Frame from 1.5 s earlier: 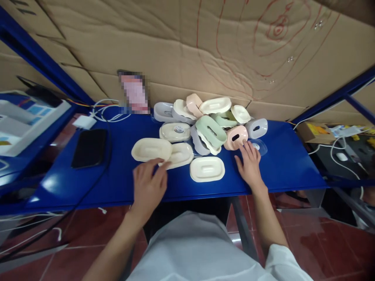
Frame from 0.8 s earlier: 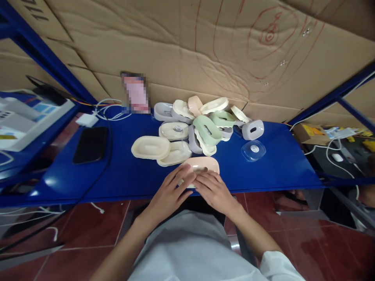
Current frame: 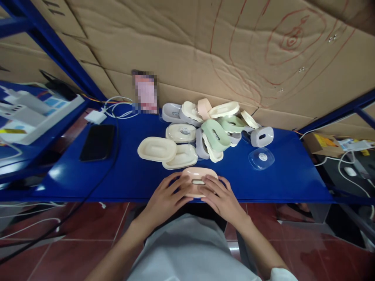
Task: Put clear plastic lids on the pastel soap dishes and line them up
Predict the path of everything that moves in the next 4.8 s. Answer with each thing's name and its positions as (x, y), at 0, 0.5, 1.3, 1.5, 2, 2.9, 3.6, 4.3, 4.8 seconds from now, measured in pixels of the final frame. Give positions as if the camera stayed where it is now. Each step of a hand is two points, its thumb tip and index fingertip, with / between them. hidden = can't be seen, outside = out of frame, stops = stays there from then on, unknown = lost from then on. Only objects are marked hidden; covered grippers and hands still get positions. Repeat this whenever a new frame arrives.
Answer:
pink slotted soap dish: (199, 179) (201, 181) (203, 179) (203, 179) (206, 179) (209, 187) (210, 184) (272, 182) (290, 165)
clear plastic lid: hidden hidden (183, 149) (200, 170) (204, 171) (208, 181) (211, 184) (278, 183) (293, 164)
left hand: (190, 195)/(193, 187) (155, 166)/(160, 153) (178, 156)/(179, 144) (185, 180)/(191, 167) (204, 186)/(200, 175) (199, 194)/(206, 190) (204, 197)/(211, 192) (194, 187)/(200, 177) (191, 179)/(196, 165)
right hand: (204, 196)/(198, 189) (207, 196)/(205, 183) (206, 192)/(216, 168) (213, 187)/(220, 164) (230, 170)/(233, 157) (214, 206)/(211, 182) (215, 201)/(213, 187) (270, 196)/(289, 190) (283, 175)/(298, 169)

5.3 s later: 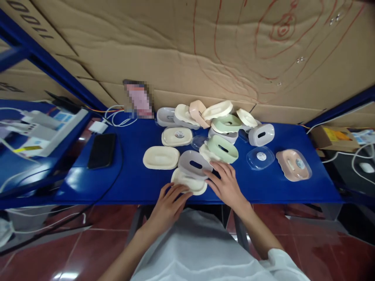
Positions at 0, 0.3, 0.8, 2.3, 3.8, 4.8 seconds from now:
lavender slotted soap dish: (195, 165) (196, 166) (192, 172) (197, 170) (197, 178) (240, 162)
clear plastic lid: (199, 142) (199, 142) (199, 142) (195, 163) (196, 174) (246, 160)
left hand: (183, 196)/(193, 192) (186, 186)/(188, 174) (186, 183)/(189, 181) (182, 173)/(197, 153) (198, 193)/(201, 171) (166, 169)/(166, 156)
right hand: (207, 181)/(204, 172) (210, 181)/(206, 173) (206, 186)/(200, 181) (205, 183)/(205, 165) (204, 193)/(200, 177) (246, 177)/(257, 158)

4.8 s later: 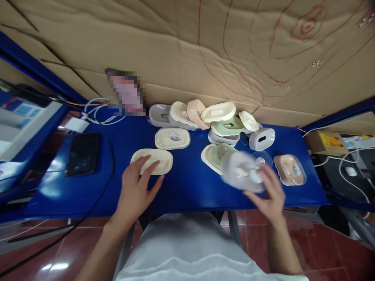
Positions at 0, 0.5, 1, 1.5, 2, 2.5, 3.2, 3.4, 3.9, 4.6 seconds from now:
lavender slotted soap dish: (241, 172) (280, 137) stops
clear plastic lid: (248, 172) (282, 134) stops
cream soap dish base: (152, 162) (182, 177) (186, 174) (162, 163) (159, 164) (159, 164) (159, 164) (159, 164) (160, 163) (196, 171)
green slotted soap dish: (224, 153) (224, 153) (233, 153) (216, 162) (200, 166) (201, 180) (200, 180) (200, 180) (322, 160) (301, 159)
cream soap dish base: (210, 157) (210, 157) (210, 157) (197, 166) (197, 177) hidden hidden hidden hidden hidden
clear plastic lid: (262, 158) (262, 158) (262, 158) (262, 158) (262, 158) (242, 168) (202, 177) (203, 178) (326, 159) (304, 159)
left hand: (162, 177)/(162, 164) (177, 190)/(183, 184) (181, 185)/(186, 180) (166, 180)/(172, 173) (190, 177)/(199, 168) (191, 190)/(195, 183) (190, 190)/(198, 175) (190, 189)/(198, 177) (163, 180)/(165, 171) (191, 183)/(195, 181)
right hand: (246, 186)/(260, 170) (278, 141)/(289, 137) (232, 169)/(231, 158) (211, 183)/(210, 169) (199, 183)/(197, 172) (236, 178)/(243, 173) (205, 196)/(202, 183) (205, 196)/(202, 184) (306, 169)/(333, 167) (255, 153)/(263, 141)

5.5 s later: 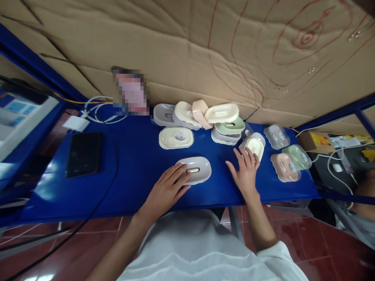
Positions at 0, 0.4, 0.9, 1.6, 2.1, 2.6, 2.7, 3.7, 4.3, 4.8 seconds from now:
lavender slotted soap dish: (194, 170) (197, 172) (192, 171) (201, 168) (201, 168) (200, 170) (200, 170) (198, 179) (207, 179) (250, 159)
clear plastic lid: hidden hidden hidden (242, 114) (231, 119) (201, 165) (200, 166) (197, 174) (208, 176) (253, 157)
cream soap dish base: (254, 148) (251, 167) (251, 167) (251, 167) (251, 167) (251, 167) (251, 167) (249, 176) (224, 165) (205, 179)
lavender slotted soap dish: (253, 139) (251, 147) (251, 147) (251, 147) (251, 147) (251, 147) (251, 147) (251, 147) (251, 159) (233, 163)
left hand: (188, 184)/(192, 174) (191, 187)/(197, 177) (185, 185)/(191, 176) (194, 181)/(199, 174) (193, 181)/(199, 175) (193, 183)/(196, 165) (192, 183)/(196, 167) (190, 191)/(187, 178) (201, 193)/(197, 181) (212, 187)/(215, 172)
right hand: (223, 166)/(227, 152) (206, 184)/(202, 172) (228, 130)/(239, 112) (231, 118)/(240, 100) (227, 124)/(239, 100) (207, 180)/(210, 162) (206, 181)/(207, 164) (249, 165)/(254, 154) (258, 168)/(261, 156) (250, 172)/(262, 160)

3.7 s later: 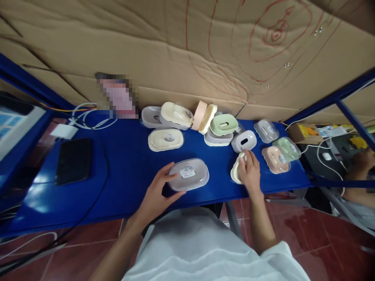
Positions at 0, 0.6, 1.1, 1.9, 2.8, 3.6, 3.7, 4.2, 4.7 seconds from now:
lavender slotted soap dish: (188, 176) (196, 175) (239, 153) (256, 136) stops
clear plastic lid: (187, 172) (197, 172) (241, 151) (257, 134) stops
cream soap dish base: (238, 169) (213, 161) (195, 176) (180, 175) hidden hidden hidden hidden hidden
lavender slotted soap dish: (244, 141) (240, 154) (222, 158) (222, 158) (182, 172) (173, 172) (172, 170) (172, 169) (177, 173)
clear plastic lid: (184, 116) (184, 116) (184, 116) (184, 116) (184, 116) (180, 121) (180, 122) (189, 130) (186, 165)
cream soap dish base: (175, 114) (175, 114) (175, 114) (175, 114) (175, 114) (167, 114) (166, 113) (161, 112) (161, 112)
left hand: (182, 189)/(178, 176) (192, 189)/(187, 178) (203, 183)/(204, 168) (175, 190)/(177, 188) (178, 187)/(185, 177) (169, 185)/(175, 176) (168, 184)/(174, 175) (168, 183)/(173, 174) (172, 188)/(169, 163)
right hand: (240, 160)/(244, 149) (248, 161)/(251, 150) (240, 165)/(250, 153) (255, 141)/(263, 137) (191, 174)/(182, 165) (185, 131)/(169, 113) (186, 129)/(171, 114) (195, 132)/(187, 133) (183, 159)/(175, 145)

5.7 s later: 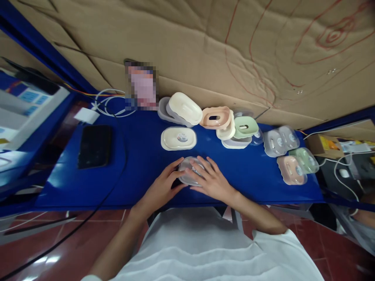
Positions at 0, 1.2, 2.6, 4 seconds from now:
lavender slotted soap dish: (192, 173) (204, 177) (259, 162) (259, 162)
clear plastic lid: (193, 169) (206, 175) (261, 161) (261, 161)
cream soap dish base: (227, 130) (227, 130) (227, 130) (196, 176)
pink slotted soap dish: (215, 117) (215, 117) (215, 117) (223, 158)
left hand: (185, 183)/(188, 172) (197, 186)/(202, 170) (200, 182)/(205, 172) (183, 186)/(190, 175)
right hand: (191, 187)/(185, 170) (203, 193)/(195, 181) (226, 160)/(221, 147) (219, 171)/(219, 160)

